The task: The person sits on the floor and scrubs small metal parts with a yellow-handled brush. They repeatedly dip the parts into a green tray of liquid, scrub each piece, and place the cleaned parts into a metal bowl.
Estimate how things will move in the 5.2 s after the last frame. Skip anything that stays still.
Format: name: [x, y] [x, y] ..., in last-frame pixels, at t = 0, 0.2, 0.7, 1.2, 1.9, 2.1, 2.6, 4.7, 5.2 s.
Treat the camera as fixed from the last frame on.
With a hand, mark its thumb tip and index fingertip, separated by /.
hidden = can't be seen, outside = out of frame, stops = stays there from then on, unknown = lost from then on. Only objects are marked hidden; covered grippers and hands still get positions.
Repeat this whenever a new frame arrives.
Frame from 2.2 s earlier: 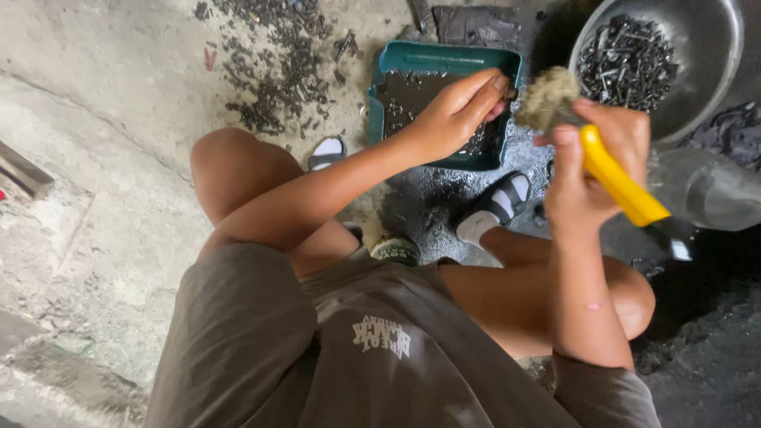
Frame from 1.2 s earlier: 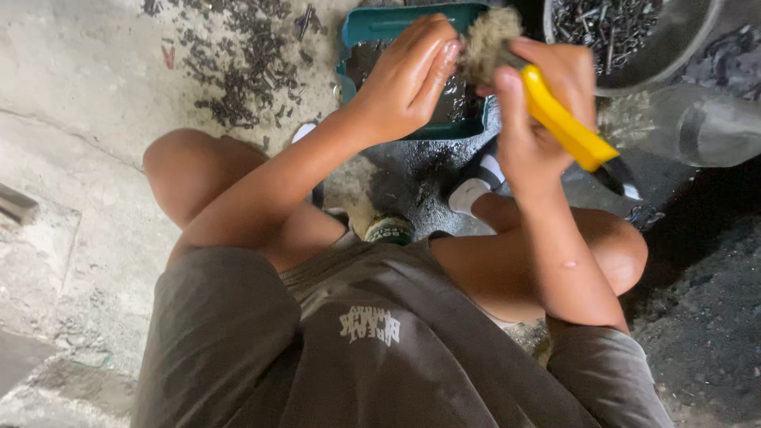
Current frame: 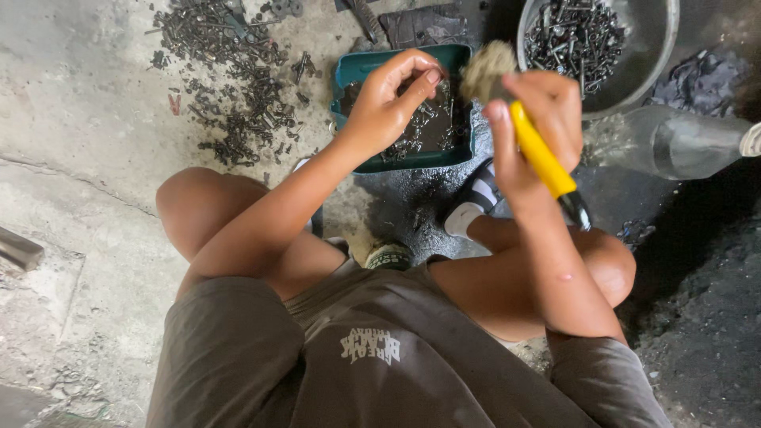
yellow-handled brush: [528, 138] [496, 120] [483, 123] [711, 76] [579, 108] [541, 130] [504, 119] [708, 63] hidden
small metal bolt: hidden hidden hidden [426, 76] [455, 91] [448, 92] [441, 81] hidden hidden
left hand: [436, 77]/[439, 79] [432, 75]/[440, 79] [444, 85]/[440, 97] [424, 73]/[449, 61] [442, 80]/[465, 90] [443, 87]/[450, 87] [433, 68]/[442, 71] [420, 66]/[409, 62] unknown
right hand: [491, 100]/[508, 80] [469, 99]/[477, 81] [454, 98]/[459, 82] [699, 26]/[742, 8] [545, 83]/[544, 72] [498, 117]/[511, 95] [480, 101]/[493, 76] [702, 62]/[703, 47] unknown

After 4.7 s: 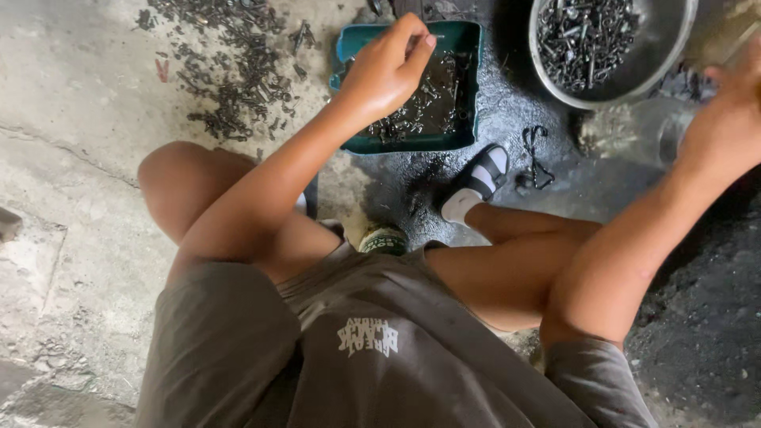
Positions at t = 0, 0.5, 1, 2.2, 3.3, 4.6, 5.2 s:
yellow-handled brush: [740, 53] hidden hidden hidden [638, 49] [616, 99] [572, 154]
green plastic tray: [409, 88] [409, 88] [409, 88] [409, 88] [414, 105] [405, 107] [405, 107]

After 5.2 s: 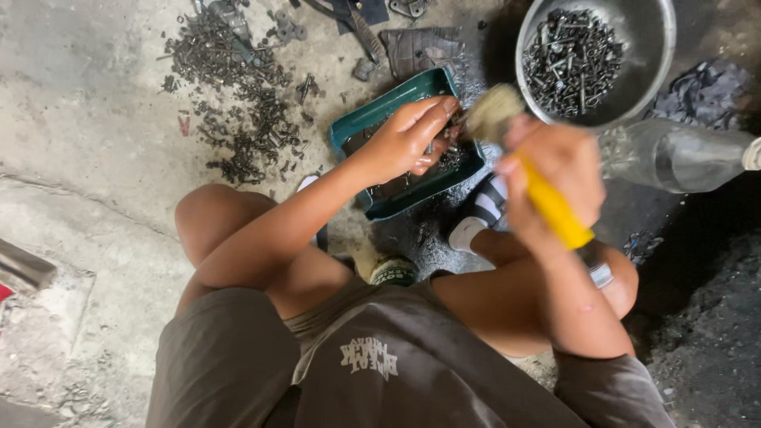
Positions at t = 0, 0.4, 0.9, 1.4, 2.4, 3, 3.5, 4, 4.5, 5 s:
yellow-handled brush: [541, 190] [507, 150] [546, 152] [538, 144] [485, 176] [514, 163] [497, 151] [489, 156] [517, 137] [473, 178]
handful of metal bolts: [442, 133] [443, 135] [429, 149] [420, 120] [434, 119] [426, 103] [425, 118] [425, 125] [437, 125] [424, 122]
left hand: [450, 108]/[457, 131] [455, 101]/[450, 139] [451, 130]/[468, 143] [457, 123]/[465, 111] [440, 91]/[449, 102] [446, 94]/[449, 107] [453, 114]/[457, 120] [458, 129]/[468, 110] [442, 102]/[443, 123] [429, 88]/[436, 111]
right hand: [494, 143]/[506, 133] [476, 135]/[480, 109] [504, 122]/[512, 112] [489, 125]/[492, 118] [475, 134]/[472, 122] [487, 130]/[490, 110] [464, 127]/[469, 110] [457, 127]/[471, 120] [482, 128]/[501, 104] [451, 168]/[468, 137]

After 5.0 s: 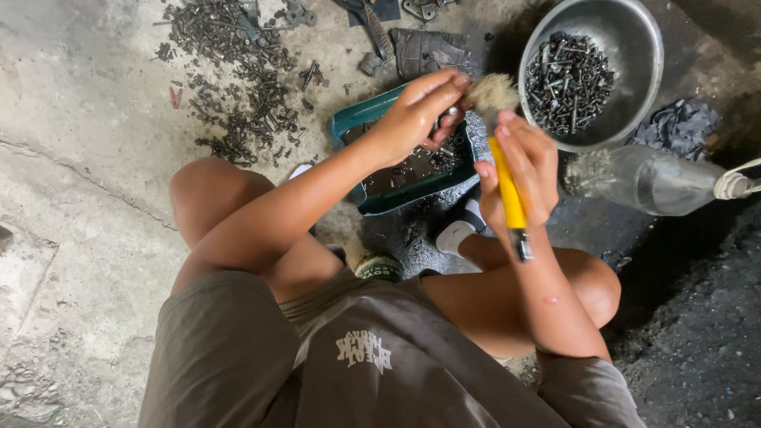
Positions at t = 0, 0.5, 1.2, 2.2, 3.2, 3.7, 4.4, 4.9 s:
yellow-handled brush: [503, 169] [554, 142] [588, 164] [534, 176] [574, 124] [592, 126] [565, 137] [590, 149]
handful of metal bolts: [449, 114] [444, 126] [461, 121] [448, 117] [454, 127] [458, 125] [445, 132] [451, 136]
left hand: [461, 80]/[463, 104] [465, 92]/[448, 120] [474, 102]/[457, 126] [463, 84]/[450, 113] [472, 99]/[460, 125] [475, 93]/[466, 120] [465, 104]/[460, 125] [475, 112]/[456, 134]
right hand: [483, 157]/[502, 130] [518, 124]/[527, 107] [535, 127]/[552, 109] [506, 131]/[524, 116] [544, 100]/[556, 88] [546, 102]/[553, 93] [535, 117]/[545, 108] [539, 122]/[548, 111]

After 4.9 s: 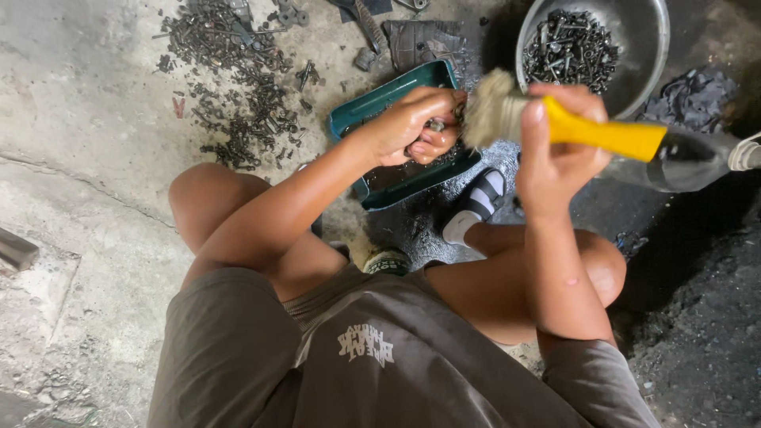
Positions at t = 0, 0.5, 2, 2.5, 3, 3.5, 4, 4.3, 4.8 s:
yellow-handled brush: [573, 127] [541, 122] [601, 99] [491, 128] [507, 123] [505, 127] [594, 130] [534, 123] [543, 133]
handful of metal bolts: [436, 125] [433, 123] [434, 115] [440, 97] [432, 114] [436, 108] [446, 110] [448, 104] [455, 88]
left hand: [458, 99]/[441, 123] [456, 94]/[446, 119] [452, 94]/[462, 101] [466, 95]/[461, 105] [453, 80]/[453, 99] [470, 105]/[464, 118] [457, 84]/[454, 117] [452, 77]/[453, 108] [451, 79]/[452, 99]
right hand: [520, 104]/[528, 92] [513, 102]/[520, 94] [563, 82]/[571, 78] [471, 116]/[480, 106] [476, 111]/[482, 109] [474, 124]/[478, 118] [533, 101]/[551, 83] [493, 93]/[515, 77] [500, 97]/[520, 78]

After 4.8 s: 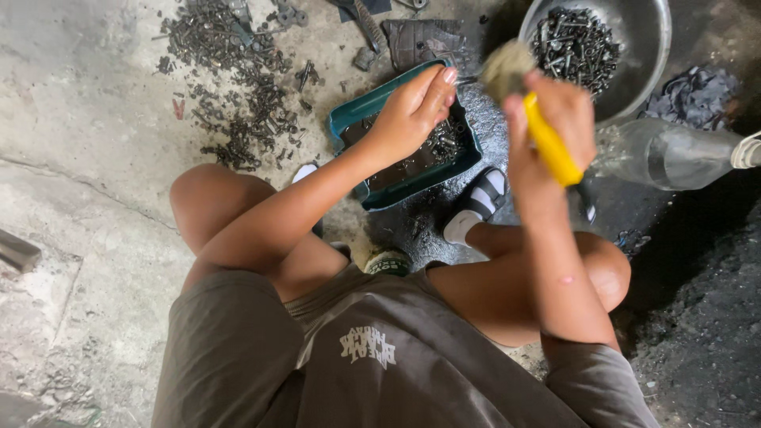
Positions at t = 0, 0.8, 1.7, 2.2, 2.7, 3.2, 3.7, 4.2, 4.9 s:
yellow-handled brush: [542, 133] [473, 139] [537, 122] [523, 123] [489, 144] [521, 135] [497, 171] [501, 145] [490, 135]
handful of metal bolts: [454, 88] [428, 92] [425, 100] [435, 101] [451, 117] [436, 122] [438, 109] [442, 93] [450, 104]
left hand: [449, 79]/[451, 98] [450, 80]/[441, 89] [436, 77]/[453, 88] [447, 81]/[452, 84] [453, 100]/[466, 98] [453, 93]/[465, 111] [445, 85]/[453, 84] [445, 81]/[440, 89] [453, 89]/[443, 103]
right hand: [499, 97]/[519, 77] [440, 130]/[442, 110] [500, 100]/[510, 86] [493, 99]/[507, 85] [466, 114]/[468, 99] [478, 112]/[486, 98] [478, 127]/[478, 117] [486, 108]/[484, 98] [467, 115]/[474, 95]

